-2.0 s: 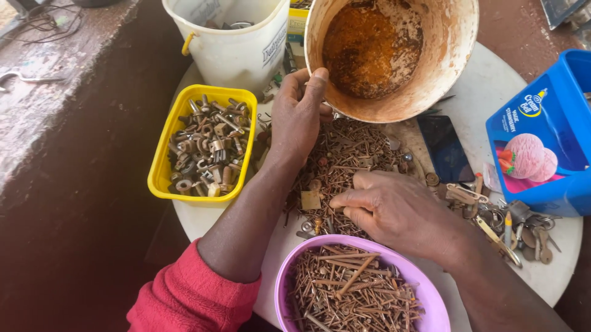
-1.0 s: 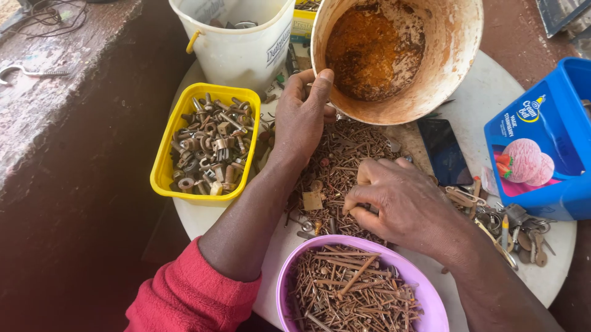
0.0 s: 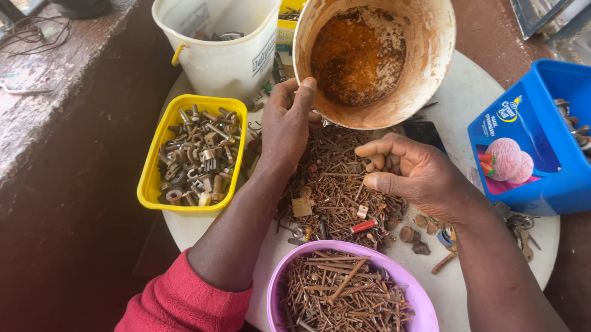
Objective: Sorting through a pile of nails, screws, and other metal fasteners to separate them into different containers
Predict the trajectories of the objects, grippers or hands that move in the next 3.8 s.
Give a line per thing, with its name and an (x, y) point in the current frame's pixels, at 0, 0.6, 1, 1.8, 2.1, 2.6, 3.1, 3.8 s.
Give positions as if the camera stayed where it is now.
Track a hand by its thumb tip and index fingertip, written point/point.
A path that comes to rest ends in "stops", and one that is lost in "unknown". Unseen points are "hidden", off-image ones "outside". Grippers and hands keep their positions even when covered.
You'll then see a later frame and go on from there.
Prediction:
rust-stained white bucket: (375, 53) (368, 46) (370, 45) (366, 46) stops
right hand: (368, 183)/(358, 152) (379, 157)/(369, 146) (301, 167)/(291, 150) (371, 172)/(362, 152) (361, 176)/(354, 168) (373, 167)/(360, 165) (371, 159)/(354, 157) (367, 203)/(370, 207)

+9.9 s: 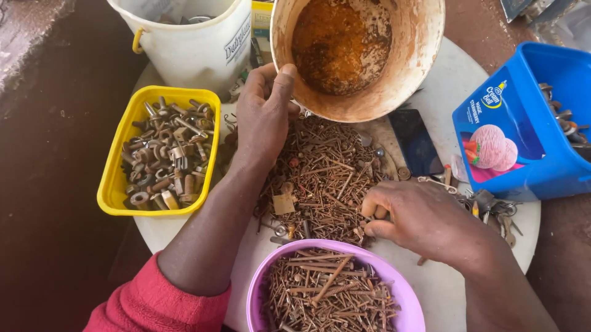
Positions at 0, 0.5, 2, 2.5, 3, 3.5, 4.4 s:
small silver screw: hidden hidden hidden (372, 220) (277, 182) hidden hidden
right hand: (368, 230)/(372, 222) (395, 199)/(381, 195) (376, 234)/(387, 232) (388, 231)/(382, 229) (294, 181)/(295, 185) (280, 174)/(282, 169) (379, 213)/(371, 208)

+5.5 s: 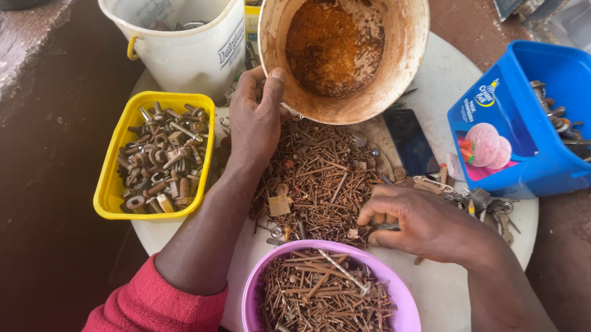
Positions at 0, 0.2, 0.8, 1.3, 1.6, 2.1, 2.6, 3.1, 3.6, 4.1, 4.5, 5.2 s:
rusty nail: hidden hidden (362, 213) (355, 245) hidden hidden hidden hidden hidden hidden hidden hidden
left hand: (277, 72)/(278, 72) (278, 72)/(279, 71) (278, 72)/(279, 70) (279, 74)/(280, 71) (281, 75)/(282, 71) (229, 108)/(200, 91) (281, 72)/(281, 71) stops
right hand: (373, 235)/(365, 231) (374, 225)/(370, 224) (367, 220)/(354, 197) (360, 252)/(353, 240) (340, 257)/(342, 250) (217, 146)/(215, 143) (358, 173)/(348, 162) (343, 181)/(327, 160) (322, 176)/(326, 172) (371, 202)/(364, 166) (355, 185)/(348, 156) (351, 176)/(356, 159)

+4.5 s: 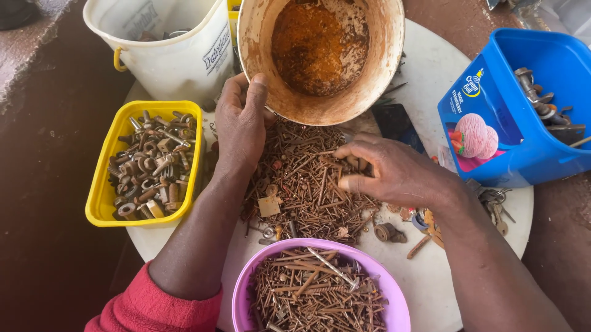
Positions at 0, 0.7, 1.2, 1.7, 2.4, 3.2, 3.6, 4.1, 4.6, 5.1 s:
short pale bolt: hidden hidden hidden (342, 179) (333, 175) (179, 169) hidden hidden hidden hidden
right hand: (342, 184)/(335, 156) (337, 176)/(342, 159) (342, 200)/(331, 196) (351, 173)/(340, 168) (340, 186)/(326, 167) (193, 174)/(188, 165) (311, 172)/(306, 170) (331, 189)/(325, 158) (326, 163)/(314, 143) (332, 177)/(326, 140)

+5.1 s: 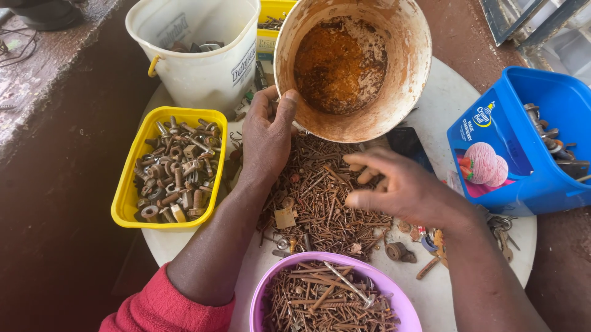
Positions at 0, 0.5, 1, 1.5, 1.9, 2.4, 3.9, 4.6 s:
bunch of small rusty nails: hidden hidden hidden hidden hidden hidden (343, 184) (361, 177)
right hand: (349, 194)/(344, 158) (341, 193)/(344, 175) (359, 183)/(350, 166) (353, 187)/(340, 165) (322, 213)/(327, 165) (330, 201)/(327, 166) (328, 200)/(329, 169) (363, 190)/(355, 168)

